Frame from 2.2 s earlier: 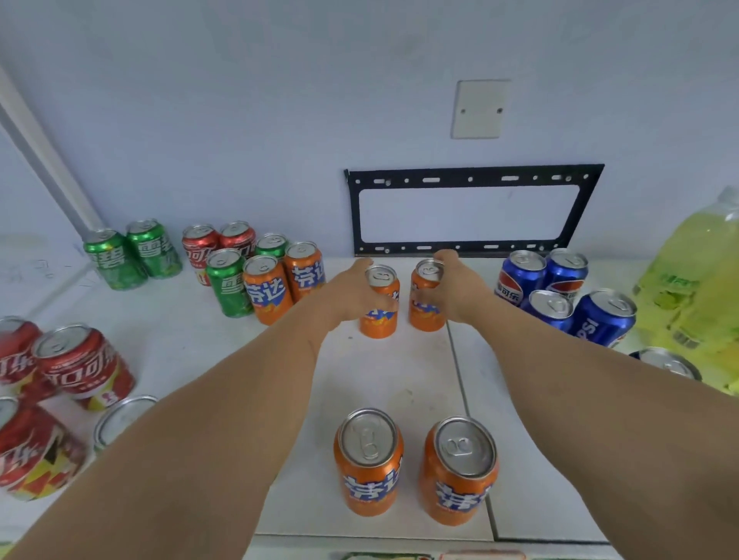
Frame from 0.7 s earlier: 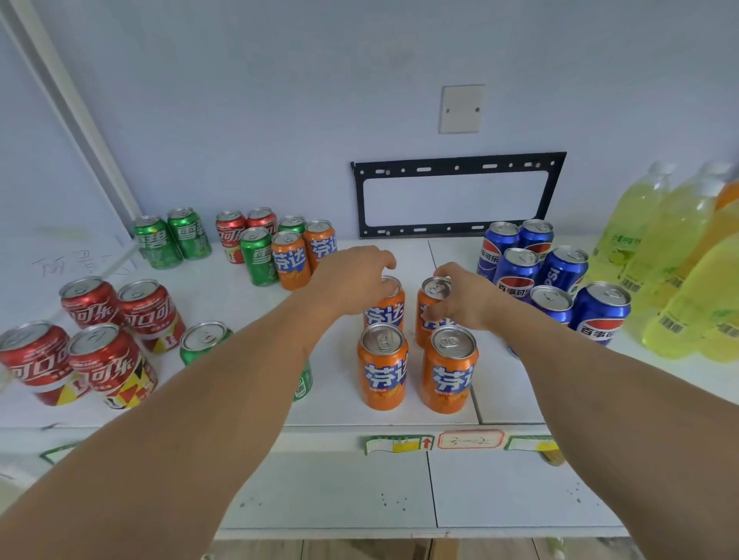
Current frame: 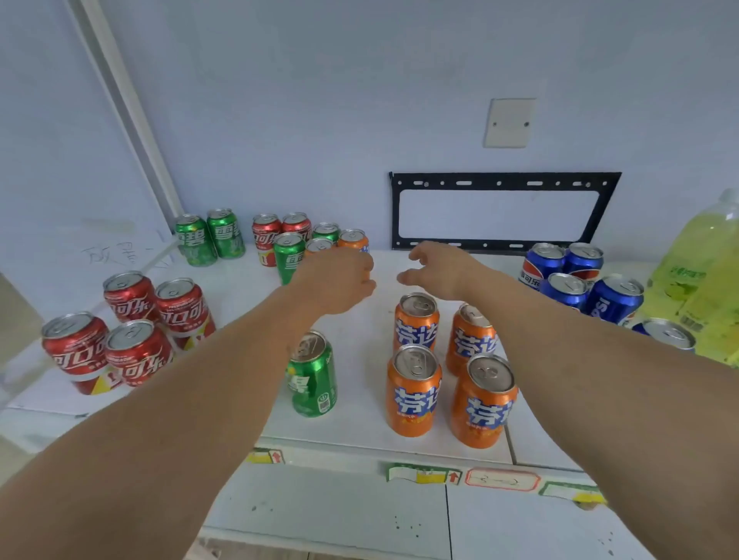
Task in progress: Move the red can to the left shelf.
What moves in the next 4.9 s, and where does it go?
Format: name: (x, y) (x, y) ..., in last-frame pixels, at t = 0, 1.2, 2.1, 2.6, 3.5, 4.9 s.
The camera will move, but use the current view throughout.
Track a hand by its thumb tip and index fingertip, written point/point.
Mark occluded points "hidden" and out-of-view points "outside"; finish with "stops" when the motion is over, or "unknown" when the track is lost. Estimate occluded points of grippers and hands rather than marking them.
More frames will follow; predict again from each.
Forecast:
orange Fanta can: (320, 246) (355, 272) (415, 274) (423, 281) (417, 270) (417, 270)
orange Fanta can: (352, 240) (400, 249) (461, 285) (467, 279) stops
green Sprite can: (289, 256) (289, 256) (289, 256) (289, 256) hidden (270, 281)
green Sprite can: (326, 232) (326, 232) (326, 232) (326, 232) (326, 232) (331, 279)
left hand: (375, 278)/(364, 277) (367, 278)/(363, 250) (427, 286)/(420, 250) (432, 297)/(429, 261) (306, 248)/(304, 241) (276, 286)/(280, 247)
right hand: (395, 274)/(410, 253) (395, 251)/(405, 228) (453, 290)/(467, 259) (458, 251)/(477, 224) (342, 255)/(346, 244) (313, 271)/(343, 255)

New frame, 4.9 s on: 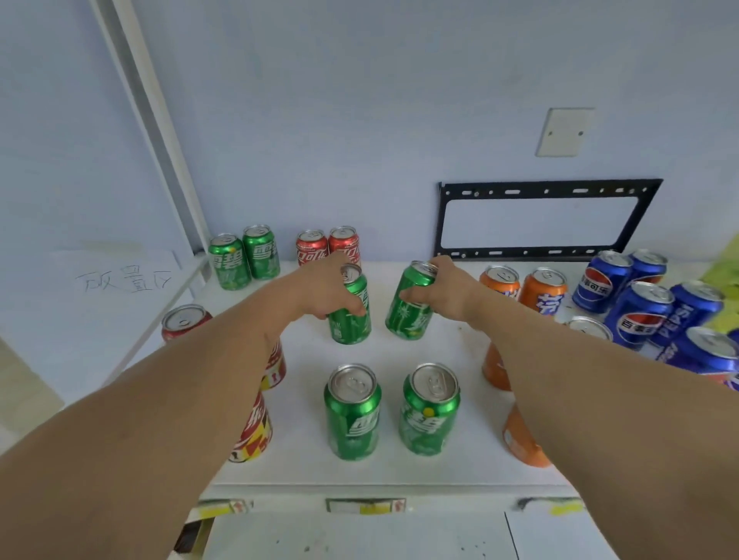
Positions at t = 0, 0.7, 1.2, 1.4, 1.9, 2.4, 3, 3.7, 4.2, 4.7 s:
green Sprite can: (349, 307) (356, 324) (369, 331) (371, 333) (360, 349) stops
green Sprite can: (411, 300) (414, 340) (417, 344) (416, 348) stops
red Coca-Cola can: (312, 247) (312, 247) (312, 247) (312, 247) (312, 247) (310, 258) (316, 262) (257, 267) (223, 285) (224, 292)
red Coca-Cola can: (344, 244) (344, 244) (344, 244) (344, 244) (344, 244) (342, 253) (348, 263) (316, 278) (286, 281) (280, 288)
left hand: (365, 313)/(354, 268) (372, 336)/(362, 284) (380, 353)/(380, 299) (379, 361)/(378, 311) (383, 304)/(366, 272) (318, 246)/(310, 214) (321, 264)/(318, 240) (261, 267)/(262, 242) (229, 291)/(234, 261) (226, 302)/(237, 269)
right hand: (402, 294)/(425, 274) (401, 347)/(430, 309) (404, 317)/(411, 297) (407, 320)/(411, 306) (396, 291)/(400, 281) (335, 254)/(344, 227) (336, 259)/(348, 232) (301, 272)/(318, 245) (267, 275)/(290, 248) (261, 285)/(287, 258)

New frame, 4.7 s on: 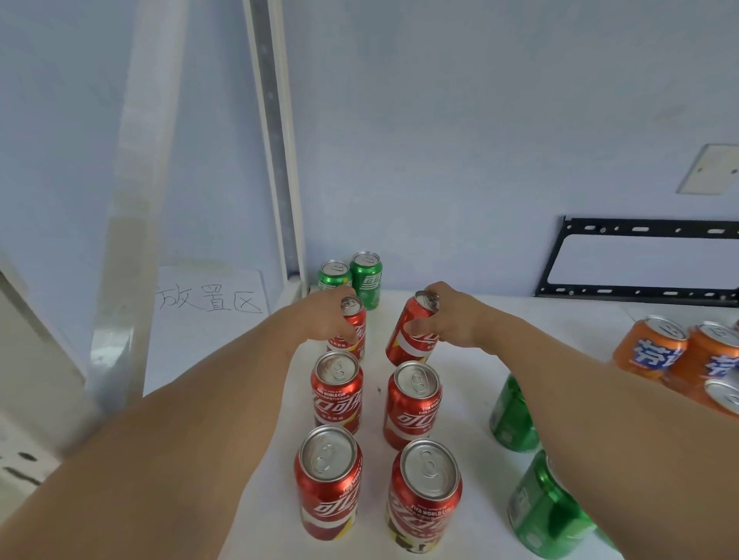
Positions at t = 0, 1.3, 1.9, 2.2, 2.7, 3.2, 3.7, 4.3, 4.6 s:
green Sprite can: (334, 276) hidden (336, 288) (347, 282) (434, 269) (503, 310) (510, 337) stops
green Sprite can: (366, 279) (366, 279) (373, 261) (407, 264) (530, 280) (601, 328) (584, 341) (576, 340) (566, 343)
left hand: (355, 342)/(359, 303) (358, 271)/(351, 271) (352, 297)/(332, 267) (361, 288)/(343, 258) (451, 277)/(436, 238) (529, 320)/(507, 282) (535, 352)/(510, 313) (536, 357)/(502, 319) (512, 323)/(474, 287)
right hand: (406, 329)/(420, 296) (381, 292)/(401, 280) (364, 290)/(368, 257) (397, 280)/(410, 257) (507, 282)/(519, 263) (567, 329)/(581, 294) (563, 356)/(573, 320) (560, 335)/(567, 293) (549, 304)/(544, 285)

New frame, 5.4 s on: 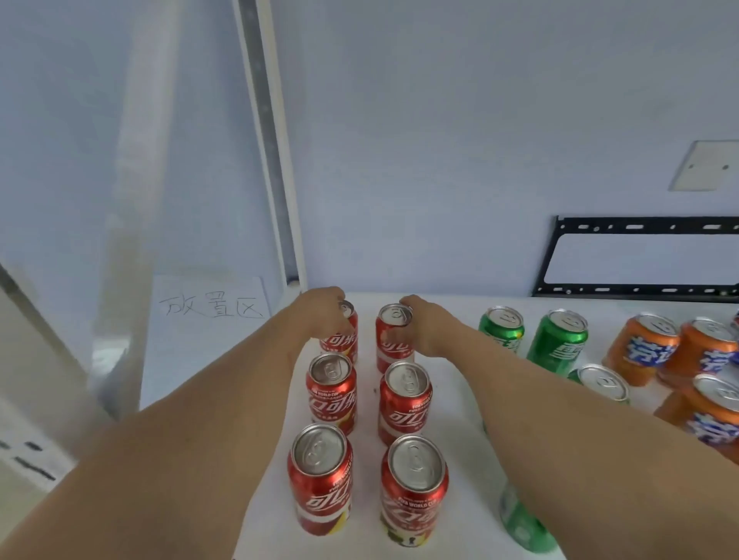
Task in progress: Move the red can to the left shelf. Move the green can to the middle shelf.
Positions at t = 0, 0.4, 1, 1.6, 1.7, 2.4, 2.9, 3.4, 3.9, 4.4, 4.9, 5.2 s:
green Sprite can: (501, 496) (501, 496) (501, 496) (501, 496) (501, 496) (501, 496) (501, 496) (501, 496) (501, 496) (519, 398) stops
green Sprite can: (599, 384) (599, 384) (599, 384) (599, 384) (599, 384) (599, 384) (599, 384) (599, 384) (599, 384) (590, 404) (602, 403) (602, 403)
red Coca-Cola can: (413, 488) (413, 488) (413, 488) (414, 483) (415, 475) (399, 467) (380, 470) stops
left hand: (352, 327)/(341, 294) (363, 312)/(328, 286) (357, 384)/(345, 343) (347, 475)/(324, 419) (352, 484)/(321, 426) (342, 479)/(317, 427) (487, 371)/(463, 333) (527, 320)/(486, 295) (529, 327)/(479, 298) (560, 387)/(524, 353) (617, 464)/(563, 432) (599, 470)/(555, 434)
right hand: (382, 335)/(401, 306) (372, 318)/(408, 292) (370, 390)/(390, 347) (383, 508)/(429, 444) (377, 530)/(429, 459) (369, 530)/(415, 451) (532, 371)/(537, 347) (558, 327)/(574, 288) (548, 328)/(576, 305) (573, 401)/(568, 349) (646, 526)/(656, 445) (597, 530)/(628, 459)

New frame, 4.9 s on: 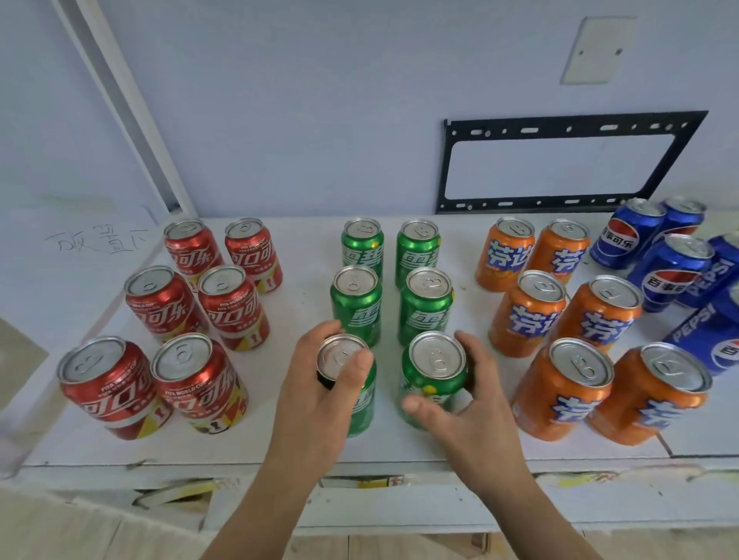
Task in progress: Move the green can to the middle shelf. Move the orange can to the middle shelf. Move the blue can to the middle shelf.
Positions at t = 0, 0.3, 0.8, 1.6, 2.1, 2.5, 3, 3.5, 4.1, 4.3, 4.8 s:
orange Fanta can: (597, 313) (597, 313) (597, 313) (597, 313) (597, 313) (597, 313) (599, 314) (610, 305) stops
left hand: (373, 349)/(349, 326) (380, 359)/(354, 331) (379, 358)/(358, 331) (559, 214)/(517, 191) (529, 240)/(502, 208) (580, 261)/(543, 236) (562, 299)/(529, 256) (628, 411)/(564, 341) (630, 392)/(561, 327) (719, 351)/(660, 305) (726, 232)/(688, 207)
right hand: (399, 402)/(446, 334) (393, 414)/(441, 353) (398, 420)/(439, 357) (597, 236)/(612, 210) (550, 254)/(559, 219) (599, 266)/(595, 244) (601, 305)/(597, 261) (600, 430)/(627, 371) (618, 432)/(636, 364) (709, 392)/(706, 334) outside

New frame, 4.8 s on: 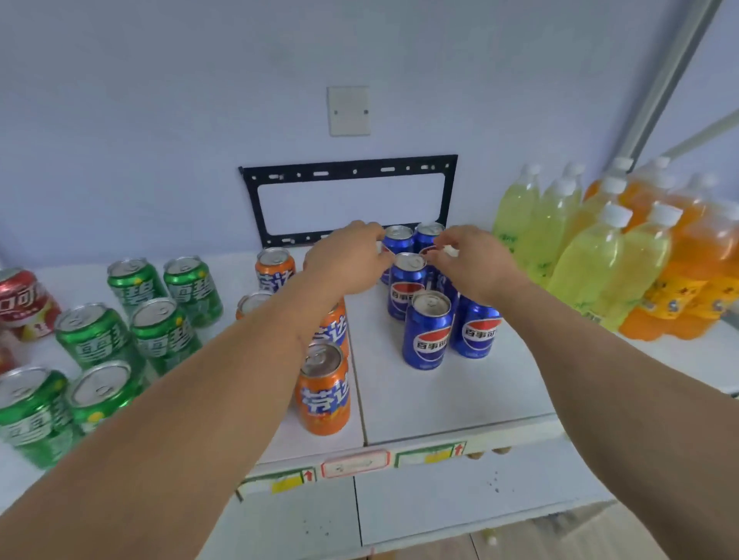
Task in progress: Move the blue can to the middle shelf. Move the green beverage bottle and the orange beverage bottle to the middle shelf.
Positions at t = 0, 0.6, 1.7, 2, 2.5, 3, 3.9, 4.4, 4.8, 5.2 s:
blue Pepsi can: (450, 273) (450, 273) (456, 278) (456, 281) (451, 283) (454, 284) (462, 288) stops
blue Pepsi can: (427, 329) (427, 329) (427, 329) (427, 329) (427, 329) (427, 329) (430, 347) (436, 363) (436, 363) hidden
blue Pepsi can: (476, 327) (476, 327) (476, 327) (476, 327) (476, 327) (476, 327) (488, 340) stops
left hand: (393, 249)/(380, 232) (412, 234)/(384, 213) (429, 268)/(402, 256) (427, 281)/(410, 259) (426, 280)/(409, 259) (429, 280)/(409, 259) (454, 329)/(423, 305) (483, 295)/(463, 272) (557, 215)/(527, 222) (560, 157)/(539, 149)
right hand: (430, 251)/(435, 245) (416, 237)/(437, 219) (444, 271)/(457, 251) (453, 284)/(445, 253) (442, 283)/(449, 254) (441, 279)/(465, 258) (471, 366)/(487, 327) (504, 331)/(520, 285) (591, 212)/(581, 200) (607, 144)/(595, 133)

